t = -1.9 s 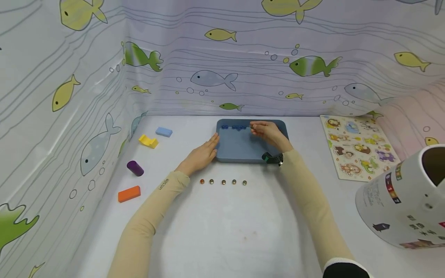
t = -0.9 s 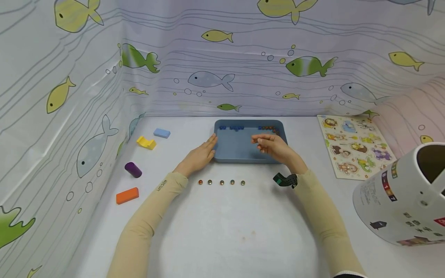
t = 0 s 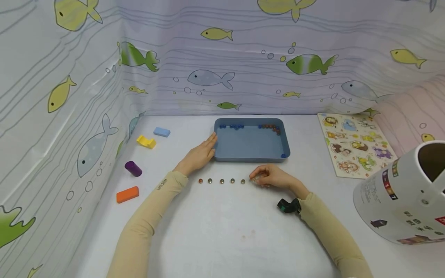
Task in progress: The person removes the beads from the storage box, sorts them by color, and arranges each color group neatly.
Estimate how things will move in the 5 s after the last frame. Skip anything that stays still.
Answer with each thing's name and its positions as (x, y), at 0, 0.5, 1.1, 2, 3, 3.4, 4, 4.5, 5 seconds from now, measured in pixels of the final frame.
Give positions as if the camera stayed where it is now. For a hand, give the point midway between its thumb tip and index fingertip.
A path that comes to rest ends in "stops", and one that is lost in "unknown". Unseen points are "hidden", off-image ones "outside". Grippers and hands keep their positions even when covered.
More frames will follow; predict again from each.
amber glass bead: hidden hidden hidden hidden hidden (261, 128) (260, 128) (258, 133) (259, 164)
right hand: (249, 181) (246, 183) (254, 163) (264, 116) (260, 126) (259, 129) (258, 125) (255, 132) (257, 164)

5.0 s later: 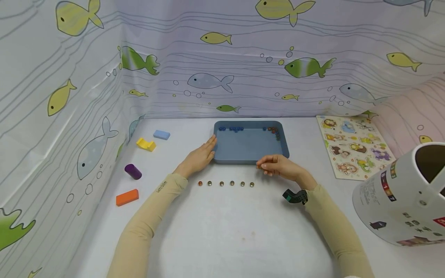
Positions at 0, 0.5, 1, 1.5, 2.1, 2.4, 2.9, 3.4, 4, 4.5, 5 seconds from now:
amber glass bead: (258, 166) (261, 183) stops
right hand: (256, 166) (258, 183) (255, 186) (259, 172) (265, 137) (265, 126) (268, 123) (264, 126) (262, 130) (250, 125) (247, 131)

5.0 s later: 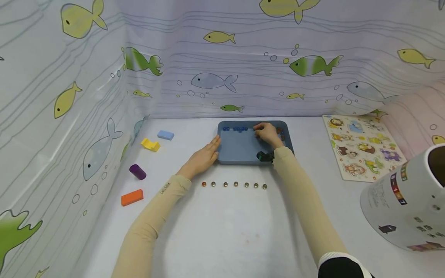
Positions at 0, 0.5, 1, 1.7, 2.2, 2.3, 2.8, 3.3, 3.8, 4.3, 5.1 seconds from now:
amber glass bead: (256, 130) (265, 131) (267, 135) (281, 157) (274, 186) stops
blue glass bead: (288, 159) (288, 159) (288, 159) (288, 159) (288, 159) (288, 159) (288, 159) (282, 149) (277, 139) (272, 129) (252, 129)
right hand: (251, 131) (262, 131) (266, 135) (280, 159) (271, 186) (269, 186) (270, 181) (272, 150) (266, 148) (266, 140) (265, 136)

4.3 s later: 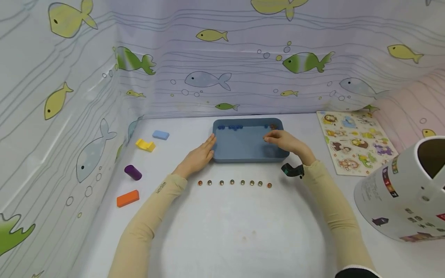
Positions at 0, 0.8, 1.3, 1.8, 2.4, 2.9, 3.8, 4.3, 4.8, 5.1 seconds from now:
amber glass bead: hidden hidden hidden hidden hidden hidden (258, 131) (262, 130) (276, 155) (277, 176)
blue glass bead: (266, 127) (246, 127) (246, 127) (246, 127) (246, 127) (246, 127) (246, 127) hidden hidden hidden
right hand: (261, 138) (260, 133) (264, 121) (262, 127) (261, 127) (263, 125) (255, 132) (260, 130) (273, 156) (274, 177)

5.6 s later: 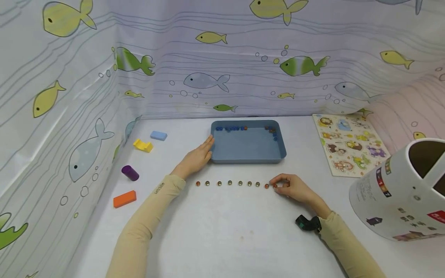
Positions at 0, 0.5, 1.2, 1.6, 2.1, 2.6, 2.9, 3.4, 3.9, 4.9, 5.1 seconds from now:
amber glass bead: hidden hidden hidden hidden hidden hidden (256, 128) (256, 129) (265, 129) (283, 173) (281, 178)
right hand: (269, 188) (274, 173) (258, 132) (255, 121) (261, 118) (256, 124) (253, 129) (255, 126) (264, 126) (280, 173) (279, 179)

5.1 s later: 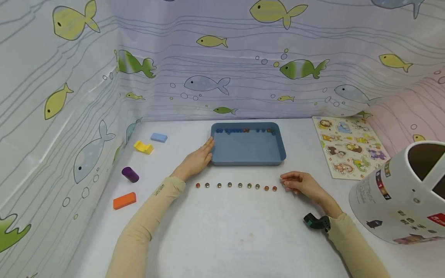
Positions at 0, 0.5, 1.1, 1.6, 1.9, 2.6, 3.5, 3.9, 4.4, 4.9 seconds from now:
amber glass bead: hidden hidden hidden hidden hidden (261, 129) (259, 129) (263, 128) (284, 145) (293, 173)
right hand: (279, 181) (278, 188) (284, 161) (261, 128) (256, 123) (258, 128) (256, 127) (261, 126) (282, 144) (289, 174)

